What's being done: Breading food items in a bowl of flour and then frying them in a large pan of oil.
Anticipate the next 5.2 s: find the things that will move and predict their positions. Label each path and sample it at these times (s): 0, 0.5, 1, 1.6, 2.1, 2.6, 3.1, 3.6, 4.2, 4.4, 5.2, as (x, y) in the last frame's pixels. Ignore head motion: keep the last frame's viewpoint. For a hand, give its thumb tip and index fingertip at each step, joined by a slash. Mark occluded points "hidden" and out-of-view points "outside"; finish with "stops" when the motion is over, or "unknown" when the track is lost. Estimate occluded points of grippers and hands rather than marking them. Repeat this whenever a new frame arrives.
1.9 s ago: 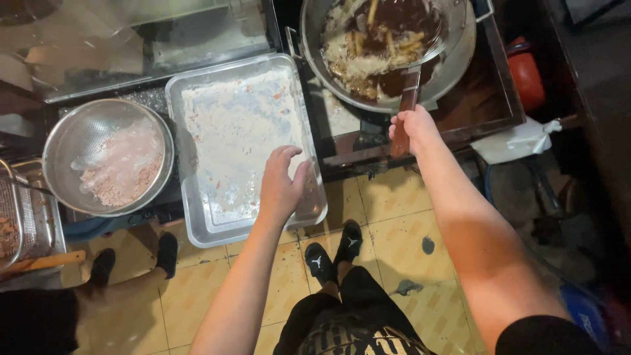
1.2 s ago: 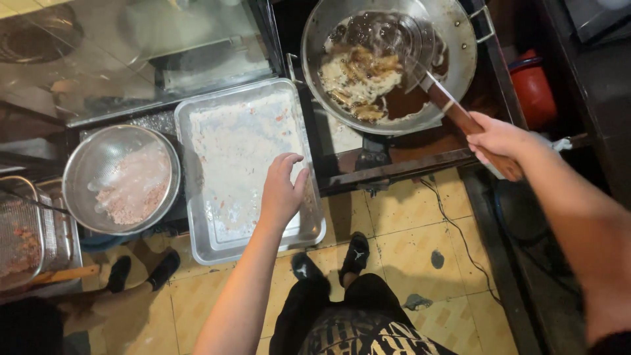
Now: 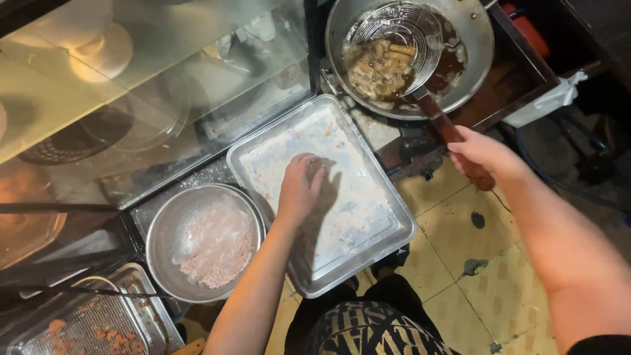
wire skimmer with wooden handle: (416, 85) (403, 101) (433, 93) (448, 71) (457, 63) (444, 86) (460, 62) (463, 22) (449, 56) (460, 55) (455, 82)
bunch of breaded fried sticks: (380, 67) (380, 71) (421, 60) (414, 45) (407, 71) (390, 64) (380, 66) (380, 66) (403, 74) (420, 80) (451, 93)
left hand: (323, 172)/(318, 160) (339, 169)/(335, 155) (340, 167)/(336, 155) (343, 163)/(339, 151) (348, 162)/(343, 152) (343, 163)/(339, 151) (353, 160)/(347, 149) (376, 170)/(367, 161) (391, 178)/(381, 169) (396, 187)/(386, 176) (440, 188)/(428, 179)
right hand: (446, 147)/(442, 136) (425, 156)/(418, 152) (435, 149)/(431, 148) (445, 147)/(459, 124) (461, 154)/(475, 125) (446, 165)/(455, 140) (477, 158)/(490, 128) (478, 90)/(477, 67) (510, 130)/(499, 103) (527, 142)/(524, 111) (546, 157)/(537, 126)

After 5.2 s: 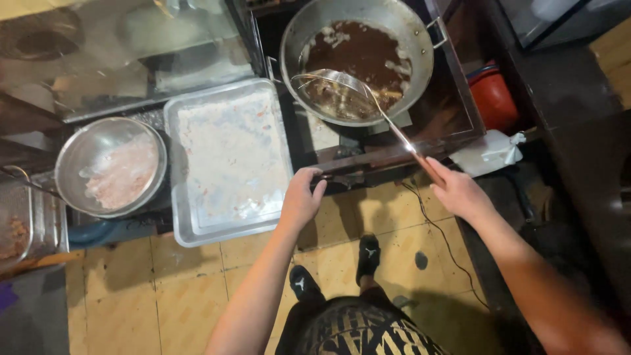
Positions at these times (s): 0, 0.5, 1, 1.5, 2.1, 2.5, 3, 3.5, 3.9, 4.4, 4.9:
wire skimmer with wooden handle: (370, 97) (397, 64) (429, 64) (377, 96) (324, 101) (366, 90) (391, 95) (351, 114) (370, 95) (424, 60) (411, 67)
bunch of breaded fried sticks: (345, 99) (365, 74) (366, 73) (337, 67) (300, 68) (338, 57) (358, 77) (330, 75) (351, 65) (394, 33) (370, 38)
left hand: (324, 184)/(318, 174) (338, 167)/(332, 160) (332, 157)/(325, 148) (300, 156)/(294, 147) (258, 162)/(253, 153) (274, 160)/(269, 151) (311, 161)/(305, 152) (317, 159)/(311, 151) (317, 162)/(311, 154) (310, 164)/(304, 156) (291, 162)/(287, 154)
right hand: (433, 185)/(432, 155) (462, 149)/(459, 120) (438, 133)/(445, 106) (381, 150)/(380, 143) (343, 145)/(338, 143) (383, 145)/(381, 141) (440, 141)/(431, 132) (385, 150)/(375, 149) (391, 143)/(387, 140) (432, 134)/(432, 122) (413, 137)/(418, 123)

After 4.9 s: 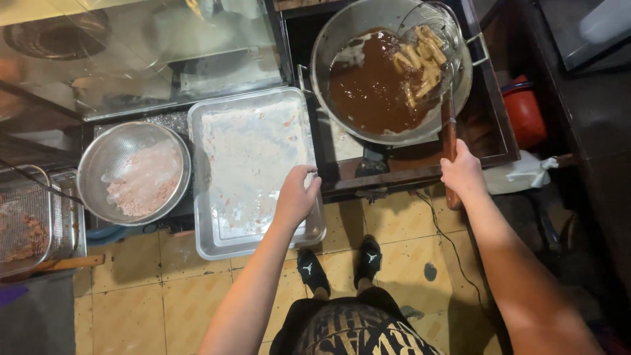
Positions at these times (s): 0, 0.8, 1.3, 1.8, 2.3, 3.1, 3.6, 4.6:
wire skimmer with wooden handle: (449, 87) (449, 79) (438, 86) (439, 88) (474, 79) (459, 99) (429, 67) (418, 91)
bunch of breaded fried sticks: (419, 62) (393, 82) (393, 82) (393, 82) (393, 82) (393, 82) (393, 82) (371, 100)
left hand: (319, 180)/(314, 171) (345, 181)/(341, 174) (372, 205)/(373, 215) (365, 206)/(370, 206) (367, 206)/(373, 208) (368, 205)/(373, 209) (370, 214)/(368, 215) (349, 193)/(349, 191)
right hand: (444, 160)/(451, 145) (461, 175)/(474, 145) (468, 182)/(476, 153) (468, 184)/(475, 156) (480, 174)/(496, 148) (470, 177)/(481, 151) (442, 135)/(444, 112) (435, 190)/(445, 165)

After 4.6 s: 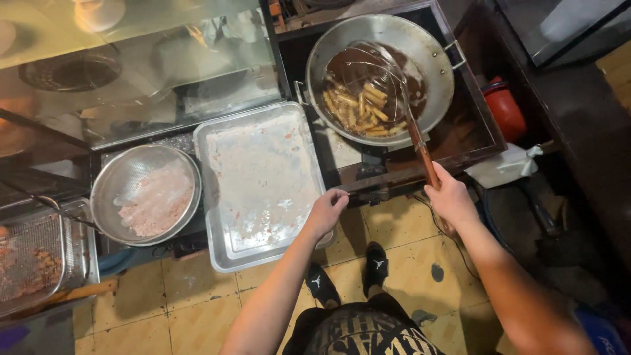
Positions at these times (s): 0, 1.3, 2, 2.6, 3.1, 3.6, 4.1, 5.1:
wire skimmer with wooden handle: (400, 97) (440, 96) (457, 75) (446, 87) (409, 123) (378, 119) (392, 96) (390, 123)
bunch of breaded fried sticks: (359, 106) (355, 103) (355, 103) (355, 103) (355, 103) (350, 97) (356, 88) (359, 103)
left hand: (346, 198)/(346, 196) (362, 188)/(361, 186) (363, 192)/(362, 191) (355, 192)/(354, 190) (328, 204)/(329, 202) (339, 218)/(339, 216) (380, 222)/(367, 217) (381, 218)/(359, 213)
right hand: (427, 187)/(433, 162) (553, 139)/(530, 115) (473, 145)/(478, 117) (463, 162)/(472, 132) (402, 185)/(404, 172) (365, 168)/(369, 161) (402, 155)/(401, 146) (426, 177)/(418, 170)

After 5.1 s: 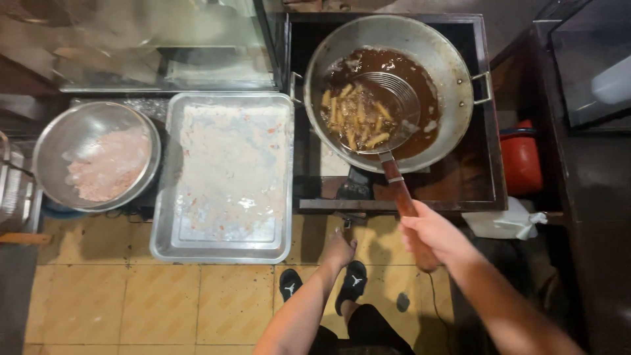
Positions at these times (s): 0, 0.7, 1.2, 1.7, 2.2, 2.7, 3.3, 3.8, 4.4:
wire skimmer with wooden handle: (383, 148) (356, 143) (404, 142) (384, 143) (409, 122) (419, 101) (418, 114) (415, 125) (419, 116)
bunch of breaded fried sticks: (357, 116) (350, 108) (393, 105) (372, 108) (396, 67) (397, 49) (400, 68) (395, 84) (402, 71)
left hand: (355, 239)/(335, 226) (321, 229)/(318, 218) (314, 226)/(312, 216) (335, 223)/(332, 212) (349, 221)/(344, 211) (342, 230)/(338, 221) (349, 221)/(350, 222) (342, 211)/(346, 212) (351, 220)/(349, 215)
right hand: (403, 218)/(399, 206) (367, 199)/(364, 193) (395, 205)/(397, 197) (395, 200)/(392, 195) (418, 211)/(415, 192) (434, 202)/(427, 180) (445, 214)/(436, 191) (444, 218)/(438, 196) (439, 216)/(432, 196)

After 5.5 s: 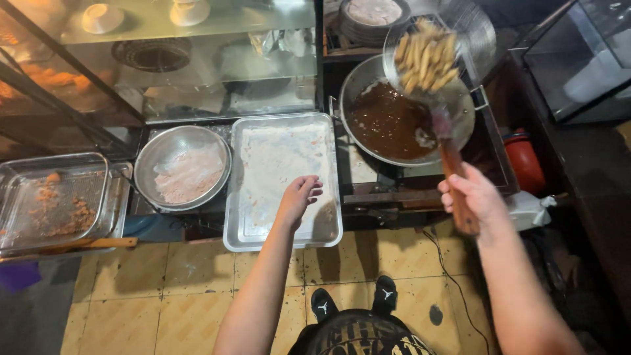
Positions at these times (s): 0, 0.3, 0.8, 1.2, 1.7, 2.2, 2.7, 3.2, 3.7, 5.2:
wire skimmer with wooden handle: (439, 101) (421, 132) (424, 137) (467, 97) (448, 116) (438, 125) (419, 126) (413, 139) (441, 116) (446, 121)
bunch of breaded fried sticks: (426, 57) (407, 103) (412, 107) (456, 49) (432, 76) (426, 87) (405, 96) (400, 107) (431, 75) (433, 86)
left hand: (311, 178)/(317, 178) (314, 182)/(319, 184) (324, 186)/(328, 187) (332, 195)/(330, 177) (334, 217)/(319, 196) (308, 218)/(296, 202) (275, 205)/(270, 191) (285, 201)/(283, 188) (288, 204)/(285, 192) (305, 216)/(299, 203)
right hand: (450, 176)/(445, 166) (439, 182)/(434, 179) (438, 185)/(433, 183) (475, 176)/(468, 165) (468, 187)/(460, 178) (457, 185)/(449, 179) (433, 177)/(428, 176) (429, 181)/(424, 178) (453, 172)/(447, 169) (459, 172)/(453, 169)

